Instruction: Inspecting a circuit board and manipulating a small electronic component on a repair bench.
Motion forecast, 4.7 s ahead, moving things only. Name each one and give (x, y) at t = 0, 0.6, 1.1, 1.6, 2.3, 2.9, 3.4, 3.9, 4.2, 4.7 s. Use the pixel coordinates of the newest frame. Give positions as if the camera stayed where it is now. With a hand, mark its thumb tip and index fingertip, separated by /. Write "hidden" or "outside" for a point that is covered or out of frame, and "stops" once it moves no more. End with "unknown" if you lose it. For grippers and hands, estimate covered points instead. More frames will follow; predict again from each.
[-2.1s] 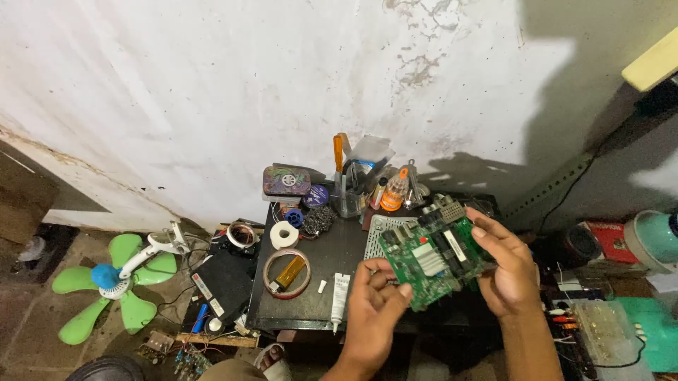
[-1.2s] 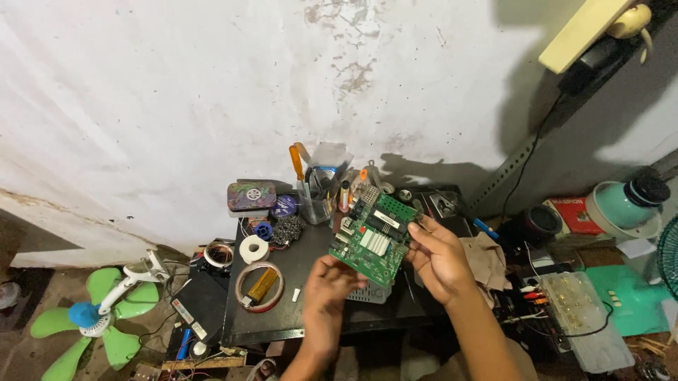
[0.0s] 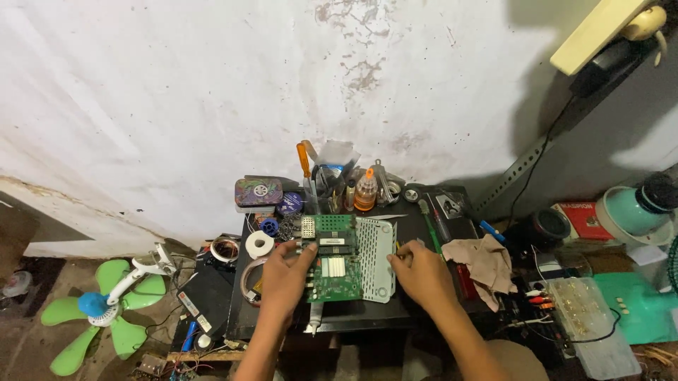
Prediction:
green circuit board: (332, 257) (365, 261) (366, 260) (369, 262) (368, 263) (333, 246) (302, 235) (290, 233) (289, 233) (285, 229)
grey perforated plastic case: (373, 259) (378, 262) (381, 262) (382, 263) (380, 264) (386, 257) (383, 249) (378, 269) (370, 272) (364, 264)
left hand: (316, 245)/(302, 243) (354, 247)/(339, 247) (352, 246)/(342, 248) (358, 247)/(343, 249) (353, 253)/(338, 252) (316, 244)/(300, 241) (279, 234)/(265, 231) (266, 232)/(251, 230) (265, 232)/(252, 229) (261, 227)/(246, 226)
right hand: (390, 259)/(399, 259) (404, 265)/(405, 266) (403, 267)/(404, 268) (401, 269)/(404, 268) (402, 267)/(402, 268) (415, 249)/(413, 253) (414, 229)/(408, 229) (388, 233)/(386, 237) (378, 229)/(370, 236) (375, 227)/(367, 233)

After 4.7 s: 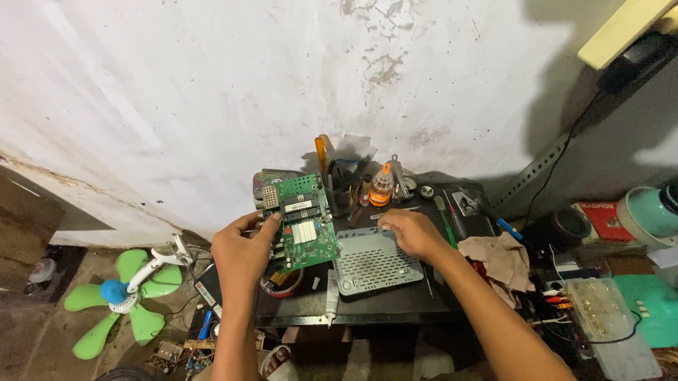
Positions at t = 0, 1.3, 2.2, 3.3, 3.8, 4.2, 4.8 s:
green circuit board: (301, 222) (387, 270) (399, 276) (392, 267) (393, 268) (393, 275) (390, 270)
grey perforated plastic case: (377, 259) (422, 268) (389, 265) stops
left hand: (278, 220)/(263, 219) (376, 253)/(366, 235) (388, 252)/(386, 232) (350, 276)/(347, 266) (358, 279)/(350, 266) (362, 284)/(352, 278) (355, 279)/(354, 279)
right hand: (388, 223)/(381, 229) (429, 236)/(422, 229) (430, 252)/(420, 245) (430, 257)/(429, 247) (431, 261)/(431, 249) (426, 267)/(425, 261) (422, 264)/(424, 259)

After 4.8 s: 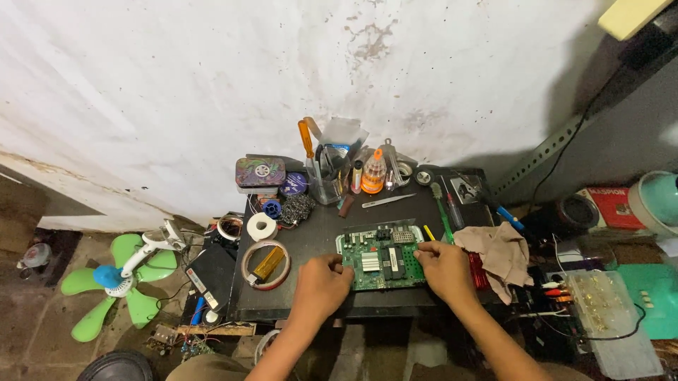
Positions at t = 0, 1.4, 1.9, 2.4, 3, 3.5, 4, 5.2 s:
green circuit board: (382, 260) (383, 260) (384, 260) (383, 259) (382, 258) (381, 256) (383, 256) (396, 263)
grey perforated plastic case: (380, 256) (380, 256) (380, 256) (380, 256) (380, 256) (380, 256) (383, 257) (402, 279)
left hand: (344, 271)/(344, 270) (354, 266)/(343, 266) (355, 267)/(346, 269) (356, 269)/(345, 275) (358, 269)/(345, 267) (357, 268)/(344, 278) (354, 268)/(336, 239) (338, 254)/(353, 234)
right hand: (417, 253)/(419, 248) (418, 252)/(419, 247) (418, 251)/(419, 245) (418, 251)/(420, 245) (418, 249)/(418, 243) (413, 249)/(418, 242) (427, 256)/(424, 233) (343, 264)/(341, 249)

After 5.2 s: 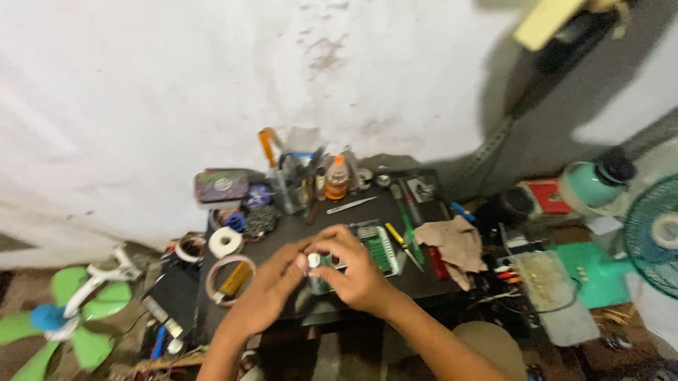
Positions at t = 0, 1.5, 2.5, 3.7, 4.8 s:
glue tube with white nozzle: (312, 265) (335, 268) (341, 278) (331, 285) (245, 236)
beige cloth: (452, 248) (453, 226) (369, 293) (404, 297) (425, 251)
left hand: (306, 257)/(320, 238) (350, 272)/(351, 254) (362, 277)/(375, 271) (348, 289)/(358, 275) (243, 241)/(259, 222)
right hand: (312, 268)/(309, 254) (480, 207)/(486, 209) (379, 258)/(372, 263) (383, 267)/(374, 261) (424, 222)/(426, 205)

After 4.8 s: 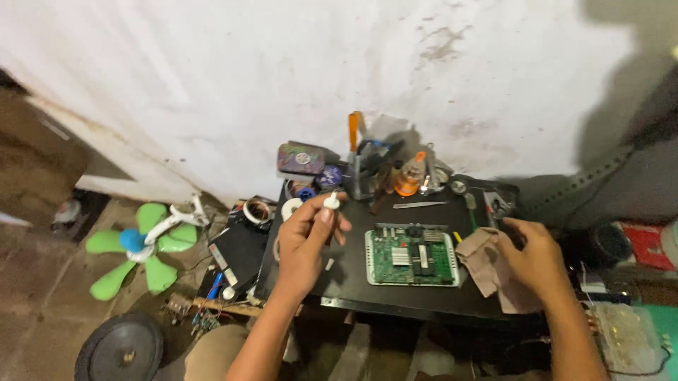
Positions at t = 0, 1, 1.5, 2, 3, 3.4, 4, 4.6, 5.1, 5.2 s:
glue tube with white nozzle: (329, 207) (328, 204) (386, 252) (395, 258) (394, 260) (394, 259) (390, 256) (391, 255) (389, 250) (388, 250)
beige cloth: (494, 269) (511, 270) stops
left hand: (328, 211)/(343, 197) (327, 207)/(344, 195) (390, 252)/(406, 245) (400, 262)/(414, 253) (400, 265)/(414, 255) (401, 262)/(414, 253) (401, 259)/(412, 246) (403, 259)/(412, 246) (402, 253)/(410, 240) (401, 252)/(411, 239)
right hand: (499, 238)/(505, 221) (327, 307)/(323, 301) (444, 240)/(443, 231) (433, 245)/(429, 238) (432, 245)/(428, 239) (433, 245)/(428, 240) (421, 246)/(420, 237) (416, 247)/(412, 240) (418, 241)/(418, 236) (416, 241)/(415, 234)

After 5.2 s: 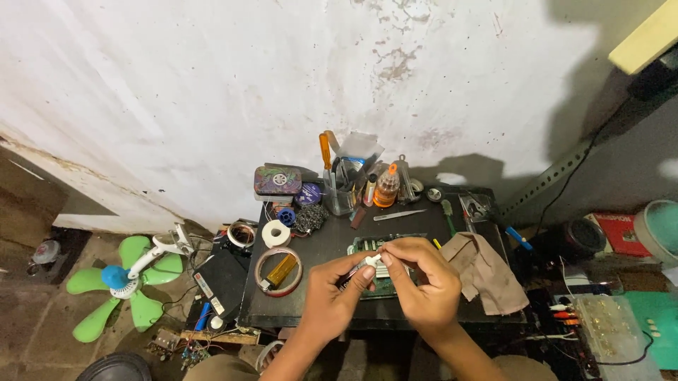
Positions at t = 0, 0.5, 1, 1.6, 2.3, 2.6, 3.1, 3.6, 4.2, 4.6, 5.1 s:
glue tube with white nozzle: (361, 267) (360, 266) (361, 265) (372, 264) (377, 260) (377, 263) (376, 260) (376, 260) (382, 263) (380, 260) (386, 259)
left hand: (373, 268)/(383, 254) (372, 268)/(381, 254) (370, 266)/(379, 252) (373, 269)/(379, 249) (363, 259)/(368, 253) (361, 259)/(368, 254) (359, 258)/(361, 257) (351, 257)/(355, 258) (351, 255)/(355, 260) (351, 253)/(356, 259) (344, 267)/(352, 273)
right hand: (386, 256)/(384, 249) (384, 260)/(381, 252) (381, 261)/(376, 252) (363, 274)/(364, 240) (380, 267)/(368, 242) (381, 271)/(367, 242) (382, 270)/(368, 241) (378, 270)/(366, 242) (378, 271)/(363, 248) (380, 269)/(370, 241) (385, 269)/(371, 251)

